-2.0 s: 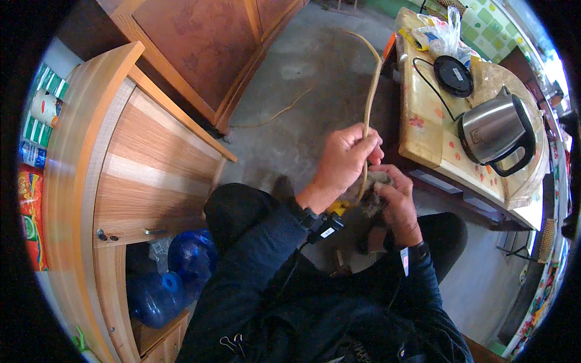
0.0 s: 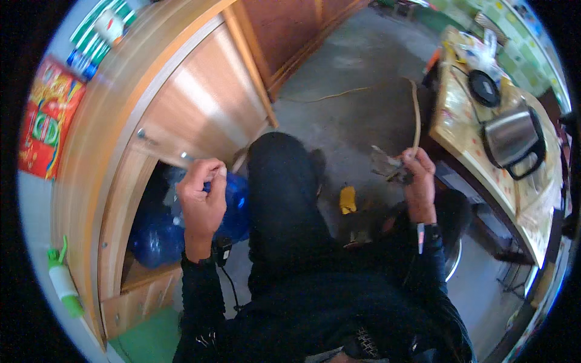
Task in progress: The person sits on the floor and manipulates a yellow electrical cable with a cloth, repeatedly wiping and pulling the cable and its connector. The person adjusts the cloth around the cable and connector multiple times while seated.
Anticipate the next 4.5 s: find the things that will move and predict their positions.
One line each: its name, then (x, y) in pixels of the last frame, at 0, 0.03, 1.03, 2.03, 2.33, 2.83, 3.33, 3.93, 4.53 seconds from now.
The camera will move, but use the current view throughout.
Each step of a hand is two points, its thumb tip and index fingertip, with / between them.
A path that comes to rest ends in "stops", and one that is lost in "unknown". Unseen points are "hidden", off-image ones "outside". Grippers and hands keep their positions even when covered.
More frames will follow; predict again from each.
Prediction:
yellow extension cable with socket strip: (417, 132) (417, 132) (402, 128) (374, 84) (380, 55) (377, 55) (399, 96) (401, 91) (396, 60)
grey cloth rag: (388, 164) (388, 163) (392, 177) (380, 91) (378, 74) (375, 81) (388, 127) (376, 113) (411, 87)
small folding stool: (356, 240) (356, 240) (356, 240) (350, 245) (353, 245) (354, 235) (356, 224) stops
left hand: (222, 168)/(222, 164) (237, 166)/(236, 162) (395, 158)/(400, 160) (381, 68)/(388, 77) (378, 58)/(384, 66) (376, 64)/(382, 70) (393, 114)/(392, 115) (373, 96)/(371, 101) (413, 89)/(411, 78)
right hand: (406, 156)/(406, 154) (406, 157)/(406, 155) (411, 152)/(394, 150) (333, 258)/(332, 257) (326, 263)/(324, 264) (339, 213)/(343, 213) (408, 107)/(412, 104) (399, 104)/(403, 104) (396, 105)/(395, 106)

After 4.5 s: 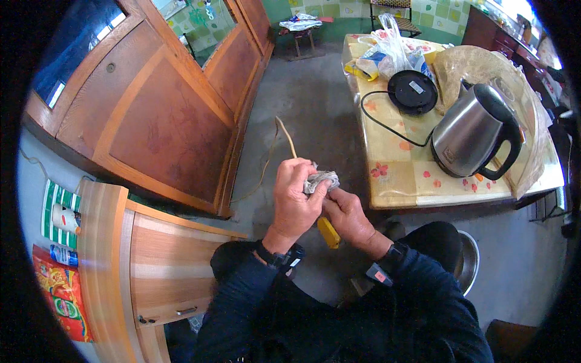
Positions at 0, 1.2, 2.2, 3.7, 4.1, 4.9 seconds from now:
yellow extension cable with socket strip: (294, 154) (310, 176) (300, 199) (281, 214) (283, 213) (303, 207)
grey cloth rag: (320, 182) (278, 178) (283, 160) (262, 161) (265, 160) (301, 174)
left hand: (325, 181)/(315, 173) (264, 163)/(265, 164) (255, 132)/(272, 140) (242, 139)/(254, 142) (245, 137)/(256, 141) (280, 153)/(292, 156)
right hand: (320, 200)/(322, 198) (318, 201)/(323, 207) (312, 219)/(317, 225) (305, 242)/(309, 240) (306, 242)/(311, 240) (310, 221)/(312, 223)

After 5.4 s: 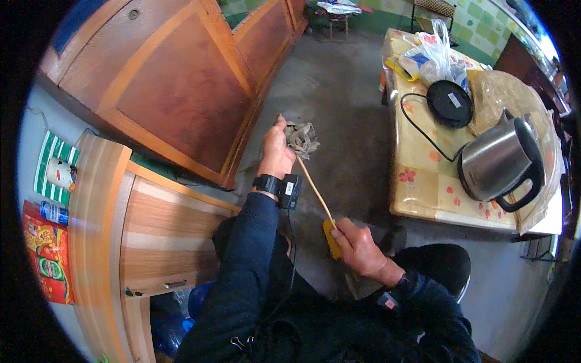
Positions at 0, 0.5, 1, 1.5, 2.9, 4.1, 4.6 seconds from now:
yellow extension cable with socket strip: (316, 191) (326, 196) (316, 222) (323, 196) (249, 84) (289, 223) (295, 234)
grey cloth rag: (301, 139) (314, 152) (298, 158) (314, 166) (240, 135) (257, 170) (267, 185)
left hand: (280, 116)/(291, 121) (291, 131)/(303, 135) (281, 141)/(287, 145) (294, 148)/(301, 153) (225, 132)/(233, 124) (235, 158)/(243, 159) (249, 170)/(254, 171)
right hand: (334, 232)/(339, 232) (341, 231)/(345, 229) (338, 263)/(341, 259) (331, 218)/(335, 216) (243, 109)/(238, 103) (317, 241)/(315, 233) (319, 251)/(315, 245)

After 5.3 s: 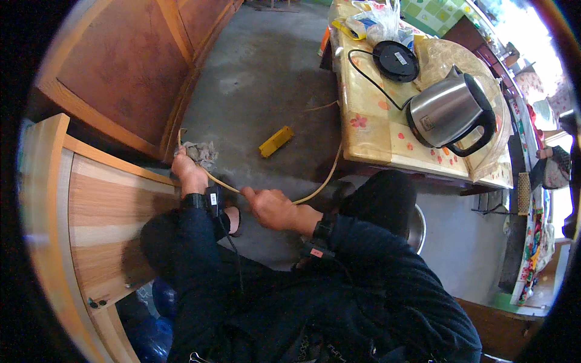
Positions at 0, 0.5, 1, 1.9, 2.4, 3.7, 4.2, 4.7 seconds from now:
yellow extension cable with socket strip: (227, 187) (238, 181) (247, 184) (250, 192) (256, 185) (252, 189) (255, 186) (256, 182)
grey cloth rag: (202, 153) (225, 155) (215, 141) (207, 144) (207, 140) (212, 145) (211, 145) (207, 152)
left hand: (181, 144)/(188, 141) (201, 147)/(207, 147) (196, 128)/(205, 132) (191, 131)/(198, 135) (193, 130)/(198, 135) (202, 139)/(200, 145) (198, 140)/(199, 146) (189, 143)/(192, 146)
right hand: (254, 208)/(248, 194) (244, 189)/(244, 182) (258, 196)/(259, 190) (269, 201)/(271, 198) (287, 198)/(286, 193) (292, 194)/(291, 191) (293, 194)/(295, 192) (286, 185)/(289, 182)

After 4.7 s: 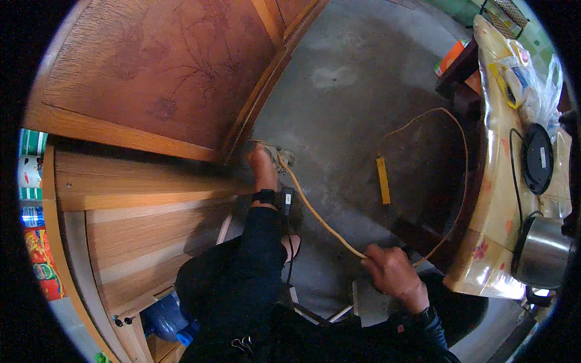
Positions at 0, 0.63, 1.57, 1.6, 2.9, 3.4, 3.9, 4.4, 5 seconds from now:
yellow extension cable with socket strip: (331, 231) (331, 230) (333, 229) (333, 229) (335, 223) (340, 223) (347, 224) (345, 222) (351, 207)
grey cloth rag: (282, 159) (293, 154) (296, 148) (295, 149) (283, 147) (293, 153) (302, 162) (302, 159) (318, 161)
left hand: (262, 144)/(265, 146) (282, 143)/(283, 147) (279, 141)/(282, 145) (279, 142)/(280, 144) (269, 140)/(279, 140) (284, 147)/(290, 146) (280, 152)/(291, 148) (280, 150)/(292, 148) (294, 149)/(308, 146)
right hand: (365, 263)/(371, 260) (364, 267)/(367, 265) (369, 263)/(372, 261) (370, 265)/(372, 263) (371, 265)/(377, 264) (369, 259)/(377, 259) (370, 255)/(377, 255) (369, 253)/(375, 254) (369, 244)/(375, 248)

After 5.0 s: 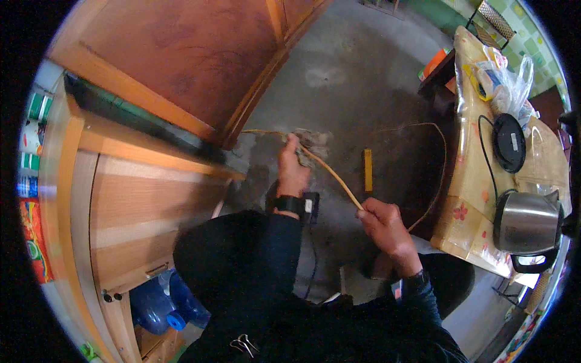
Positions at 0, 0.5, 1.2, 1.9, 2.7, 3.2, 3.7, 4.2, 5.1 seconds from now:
yellow extension cable with socket strip: (342, 183) (333, 189) (338, 204) (338, 188) (335, 197) (325, 227) (318, 219) (330, 208) (326, 210)
grey cloth rag: (311, 145) (304, 139) (286, 142) (290, 156) (286, 140) (290, 131) (281, 129) (325, 164) (283, 149)
left hand: (291, 133)/(303, 132) (285, 125)/(291, 125) (274, 132)/(278, 134) (270, 144)/(281, 144) (267, 117)/(273, 120) (265, 104)/(269, 106) (263, 104)/(275, 106) (305, 139)/(315, 138) (263, 125)/(276, 120)
right hand: (360, 214)/(365, 219) (347, 220)/(352, 229) (356, 235)/(360, 241) (365, 225)/(364, 230) (357, 223)/(362, 215) (361, 255)/(370, 247) (345, 249)/(354, 247) (343, 226)/(351, 224) (349, 232)/(359, 226)

